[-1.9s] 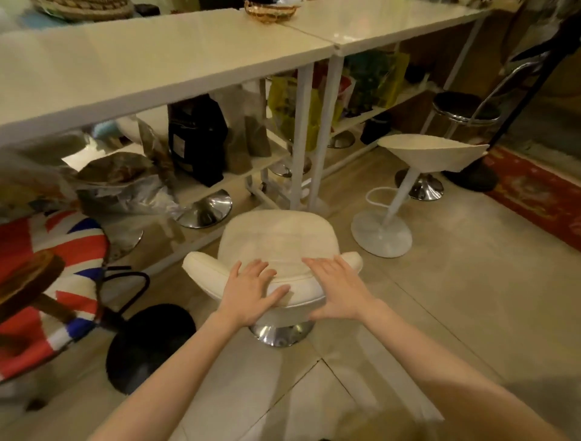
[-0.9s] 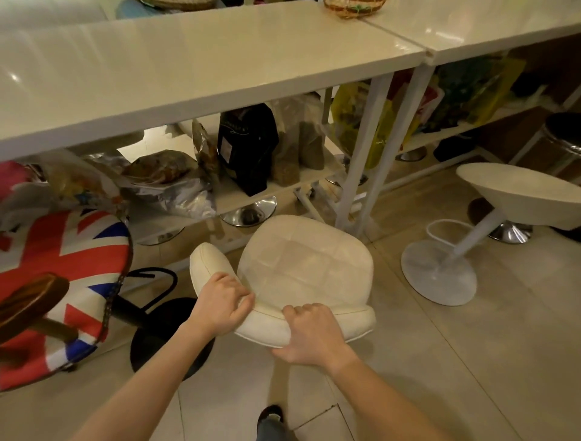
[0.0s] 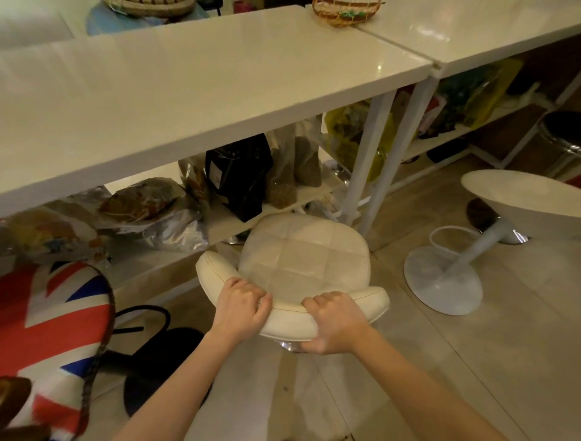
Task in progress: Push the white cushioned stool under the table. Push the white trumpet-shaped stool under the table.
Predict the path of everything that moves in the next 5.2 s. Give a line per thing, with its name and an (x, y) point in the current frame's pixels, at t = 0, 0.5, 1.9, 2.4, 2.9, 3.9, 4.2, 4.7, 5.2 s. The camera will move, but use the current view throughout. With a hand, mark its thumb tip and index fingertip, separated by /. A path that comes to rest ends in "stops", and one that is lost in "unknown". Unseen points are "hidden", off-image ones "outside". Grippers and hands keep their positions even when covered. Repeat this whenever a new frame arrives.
white cushioned stool: (300, 273) (311, 273) (306, 259) (301, 258) (308, 253) stops
left hand: (266, 291)/(258, 309) (310, 302)/(306, 323) (350, 271)/(346, 290) (364, 260)/(338, 254) (539, 189)/(513, 164) outside outside outside outside
right hand: (293, 353)/(311, 318) (351, 345)/(354, 309) (390, 280)/(376, 258) (396, 284)/(367, 233) (551, 204)/(548, 170) outside outside outside outside

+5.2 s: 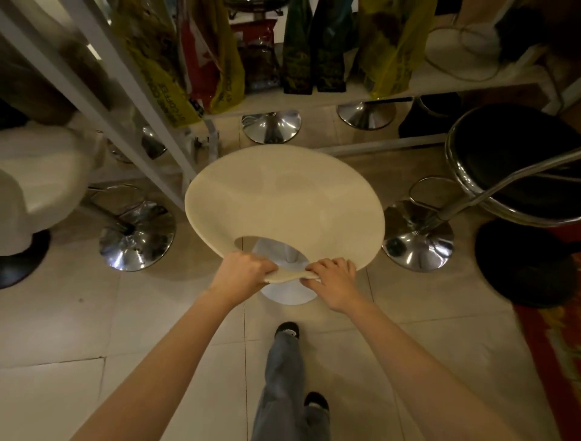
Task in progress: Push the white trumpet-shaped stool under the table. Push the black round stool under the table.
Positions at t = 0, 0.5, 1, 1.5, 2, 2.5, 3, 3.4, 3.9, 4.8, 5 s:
white trumpet-shaped stool: (284, 214) (283, 173) (281, 145) (283, 142) (286, 140) (287, 139) (285, 139) (291, 135) stops
left hand: (263, 286)/(265, 283) (264, 218)/(262, 218) (268, 172)/(260, 180) (283, 167)/(278, 178) (311, 164)/(306, 176) (319, 162)/(312, 174) (323, 167)/(311, 159) (392, 124)/(380, 67) outside outside outside
right hand: (300, 277)/(305, 271) (299, 213)/(302, 215) (293, 177)/(300, 182) (307, 172)/(311, 176) (330, 161)/(329, 166) (334, 160)/(330, 164) (334, 164)/(332, 139) (411, 124)/(422, 75) outside outside outside

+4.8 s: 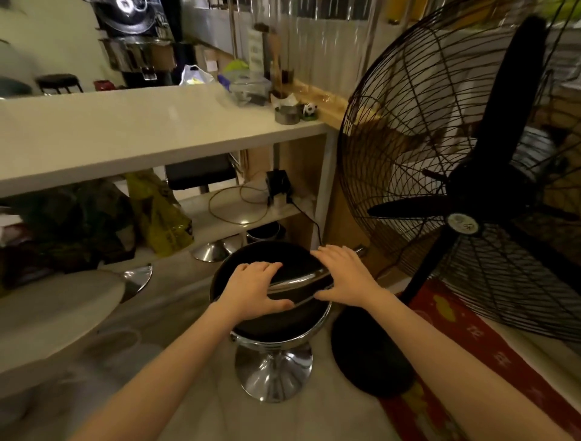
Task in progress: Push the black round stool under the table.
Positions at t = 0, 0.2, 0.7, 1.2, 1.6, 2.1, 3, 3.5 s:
black round stool with chrome backrest: (272, 294) (272, 294) (270, 296) (269, 294) (259, 284) (239, 265) (234, 258) (233, 259)
left hand: (295, 298)/(282, 256) (292, 291)/(279, 260) (283, 291)/(274, 276) (277, 285)/(273, 281) (259, 266)/(258, 260) (226, 235)/(228, 226) (223, 226)/(219, 220) (228, 226)/(223, 221)
right hand: (312, 291)/(310, 246) (317, 284)/(310, 253) (322, 282)/(315, 270) (322, 272)/(315, 264) (302, 255)/(297, 247) (267, 227)/(261, 219) (258, 217)/(250, 208) (262, 215)/(252, 206)

